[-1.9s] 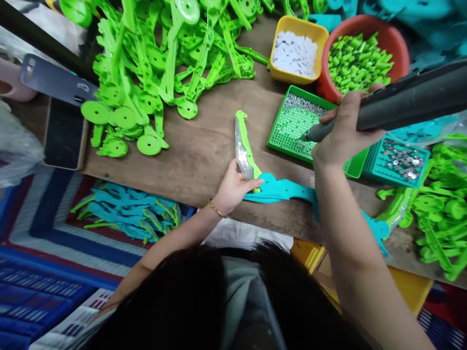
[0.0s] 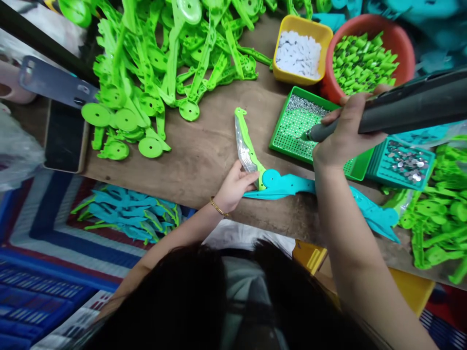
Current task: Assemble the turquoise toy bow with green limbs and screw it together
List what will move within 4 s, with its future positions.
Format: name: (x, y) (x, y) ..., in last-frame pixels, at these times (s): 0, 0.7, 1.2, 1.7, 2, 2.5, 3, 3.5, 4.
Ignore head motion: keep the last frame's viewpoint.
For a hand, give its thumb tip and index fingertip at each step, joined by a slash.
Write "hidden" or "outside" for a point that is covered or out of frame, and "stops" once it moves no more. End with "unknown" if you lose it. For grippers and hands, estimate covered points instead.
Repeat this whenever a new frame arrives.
turquoise toy bow with green limbs: (315, 188) (308, 197) (320, 187) (324, 190) (325, 190) (315, 201) (322, 212) (323, 191) (330, 193)
grey electric screwdriver: (398, 109) (401, 110) (403, 111) (400, 103) (396, 102) (376, 154) (350, 222) (415, 118) (449, 175)
left hand: (264, 172)/(255, 163) (266, 172)/(256, 162) (263, 186)/(254, 169) (257, 195)/(249, 191) (260, 192)/(249, 190) (255, 189)/(245, 184) (256, 191)/(243, 185) (292, 200)/(286, 176) (293, 195)/(283, 177)

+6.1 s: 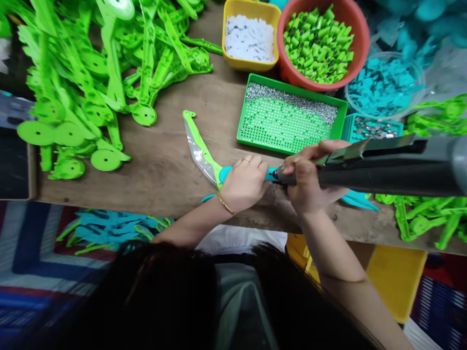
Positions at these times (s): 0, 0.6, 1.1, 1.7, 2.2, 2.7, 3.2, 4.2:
turquoise toy bow with green limbs: (292, 179) (297, 178) (302, 180) (291, 176) (288, 177) (287, 180) (287, 179) (280, 180)
grey electric screwdriver: (376, 169) (392, 115) (441, 174) (456, 120) (408, 116) (436, 223) (421, 213) (453, 127)
left hand: (270, 181)/(264, 172) (268, 180)/(263, 173) (302, 203)/(292, 164) (288, 200)/(283, 160) (284, 199)/(279, 161) (289, 200)/(285, 157) (286, 200)/(284, 158) (292, 188)/(284, 170)
right hand: (301, 160)/(323, 140) (339, 104)/(354, 96) (384, 154)/(421, 136) (386, 107)/(409, 96) (342, 104)/(365, 82) (382, 208)/(415, 192) (346, 196)/(368, 174) (443, 104)/(455, 95)

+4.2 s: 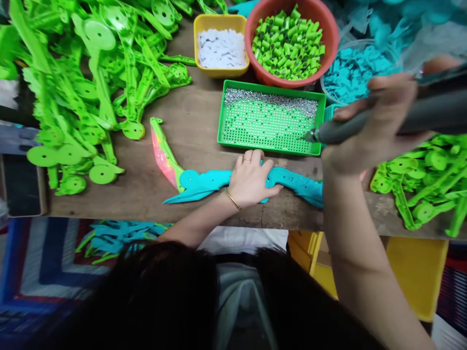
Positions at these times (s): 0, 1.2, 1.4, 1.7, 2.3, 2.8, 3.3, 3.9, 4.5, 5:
turquoise toy bow with green limbs: (267, 179) (270, 179) (271, 179) (268, 180) (269, 179) (269, 177) (269, 179) (260, 178) (255, 177) (253, 178)
grey electric screwdriver: (401, 112) (378, 175) (393, 128) (375, 94) (391, 173) (389, 179) (378, 94) (415, 194) (412, 172) (378, 95)
left hand: (279, 186)/(270, 169) (279, 186)/(274, 167) (280, 185)/(274, 167) (280, 185)/(273, 169) (279, 185)/(273, 167) (278, 185)/(272, 166) (279, 184)/(270, 169) (281, 188)/(277, 164) (296, 196)/(282, 169) (297, 196)/(283, 169)
right hand: (387, 91)/(397, 81) (308, 170)/(333, 149) (346, 114)/(374, 91) (329, 82)/(357, 66) (371, 135)/(377, 106) (324, 169)/(355, 148) (337, 84)/(349, 78) (378, 179)/(422, 157) (352, 155)/(374, 135) (354, 80)/(363, 61)

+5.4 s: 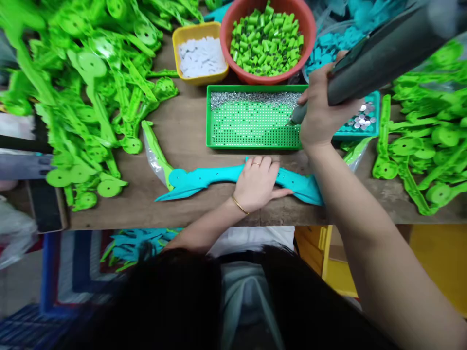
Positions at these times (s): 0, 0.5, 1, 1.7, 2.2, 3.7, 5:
turquoise toy bow with green limbs: (245, 175) (246, 175) (245, 176) (231, 185) (219, 181) (222, 184) (219, 178)
grey electric screwdriver: (372, 64) outside (444, 185) (407, 91) (359, 101) outside (418, 247)
left hand: (291, 191)/(275, 166) (311, 204)/(310, 168) (311, 199)/(307, 169) (293, 210)/(295, 185) (280, 204)/(280, 173) (301, 207)/(295, 205) (293, 207)/(293, 185)
right hand: (317, 60)/(327, 62) (426, 172)/outside (370, 172)/(397, 157) (324, 100)/(328, 97) (295, 111)/(304, 108) (413, 255)/(434, 224) (325, 223)/(355, 209)

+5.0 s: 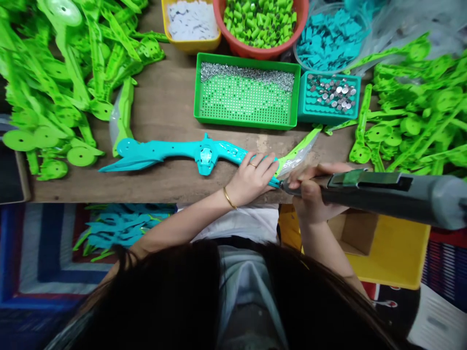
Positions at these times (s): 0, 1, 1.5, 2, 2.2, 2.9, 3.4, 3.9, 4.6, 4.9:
turquoise toy bow with green limbs: (206, 155) (205, 156) (206, 155) (206, 155) (207, 156) (206, 159) (205, 156) (205, 156) (203, 162) (200, 163)
grey electric screwdriver: (376, 193) (357, 20) (380, 142) (349, 152) (361, 107) (348, 29) (397, 106) (392, 89) (352, 4) (378, 15)
left hand: (277, 185)/(278, 165) (286, 189)/(275, 155) (278, 188)/(274, 152) (279, 184)/(274, 152) (280, 188)/(277, 152) (284, 190)/(286, 158) (282, 191)/(287, 163) (286, 191)/(280, 159) (280, 198)/(284, 167) (275, 201)/(281, 169)
right hand: (302, 185)/(328, 167) (303, 37)/(306, 44) (361, 135)/(388, 106) (297, 171)/(322, 146) (328, 121)/(354, 91) (297, 41)/(313, 30) (370, 119)/(399, 99) (331, 122)/(357, 106) (300, 29)/(302, 35) (362, 15)/outside

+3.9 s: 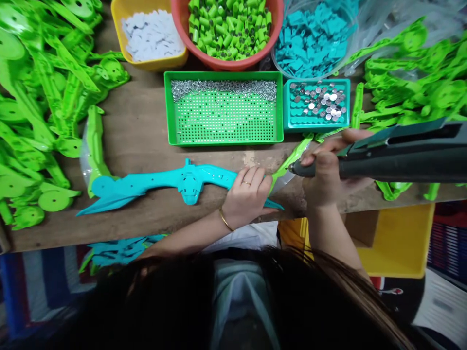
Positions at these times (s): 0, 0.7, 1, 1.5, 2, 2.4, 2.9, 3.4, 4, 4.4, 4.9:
turquoise toy bow with green limbs: (190, 182) (190, 186) (186, 187) (182, 187) (184, 186) (184, 189) (151, 224) (238, 163) (317, 278) (294, 261) (281, 244)
grey electric screwdriver: (387, 158) (335, 28) (367, 54) (441, 126) (454, 104) (428, 141) hidden hidden hidden hidden hidden
left hand: (280, 210)/(271, 176) (274, 217)/(275, 184) (270, 221)/(273, 187) (267, 221)/(269, 188) (270, 220)/(270, 187) (244, 209)/(247, 199) (311, 264)/(337, 264) unknown
right hand: (318, 154)/(347, 135) (270, 49)/(277, 47) (343, 37)/(359, 4) (398, 108)/(416, 99) (371, 103)/(378, 99) (326, 171)/(366, 134) (329, 264)/(363, 276) outside (161, 290)/(106, 268) (157, 272)/(131, 251) (166, 258)/(145, 232)

